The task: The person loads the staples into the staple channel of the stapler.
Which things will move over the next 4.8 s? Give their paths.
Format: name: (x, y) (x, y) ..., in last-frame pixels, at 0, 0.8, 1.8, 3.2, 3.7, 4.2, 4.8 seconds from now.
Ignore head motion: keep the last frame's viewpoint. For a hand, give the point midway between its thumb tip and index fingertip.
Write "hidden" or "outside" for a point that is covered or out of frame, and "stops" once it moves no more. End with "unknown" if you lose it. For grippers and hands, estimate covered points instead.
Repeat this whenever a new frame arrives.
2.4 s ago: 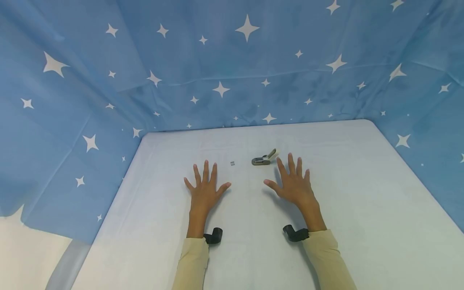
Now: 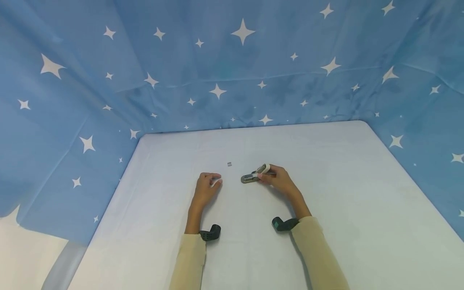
small strip of silver staples: (229, 164) (229, 164) (229, 164) (230, 164) (230, 164) (233, 167) (244, 173)
left hand: (224, 180) (227, 179) (231, 172) (235, 163) (234, 164) (238, 166) (250, 172)

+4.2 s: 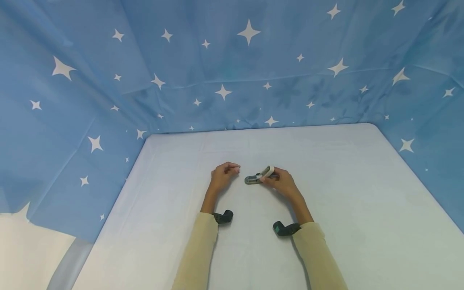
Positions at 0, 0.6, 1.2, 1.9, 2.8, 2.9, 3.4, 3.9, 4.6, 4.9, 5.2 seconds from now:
small strip of silver staples: (237, 168) (249, 174) (251, 176) (252, 176) (251, 177) (251, 177) hidden hidden hidden hidden hidden
left hand: (243, 168) (254, 174) (257, 177) (258, 177) (257, 177) (257, 177) (256, 175) (255, 175) (253, 178) stops
right hand: (267, 178) (267, 177) (266, 177) (266, 178) (266, 177) (266, 177) (266, 177) (266, 176) (272, 169) (269, 169) (264, 168)

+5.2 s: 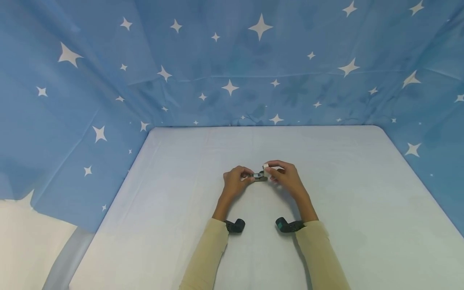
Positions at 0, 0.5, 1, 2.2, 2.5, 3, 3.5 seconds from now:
right hand: (269, 167) (264, 168) (255, 172) (265, 171) (265, 171) (265, 171) (266, 167)

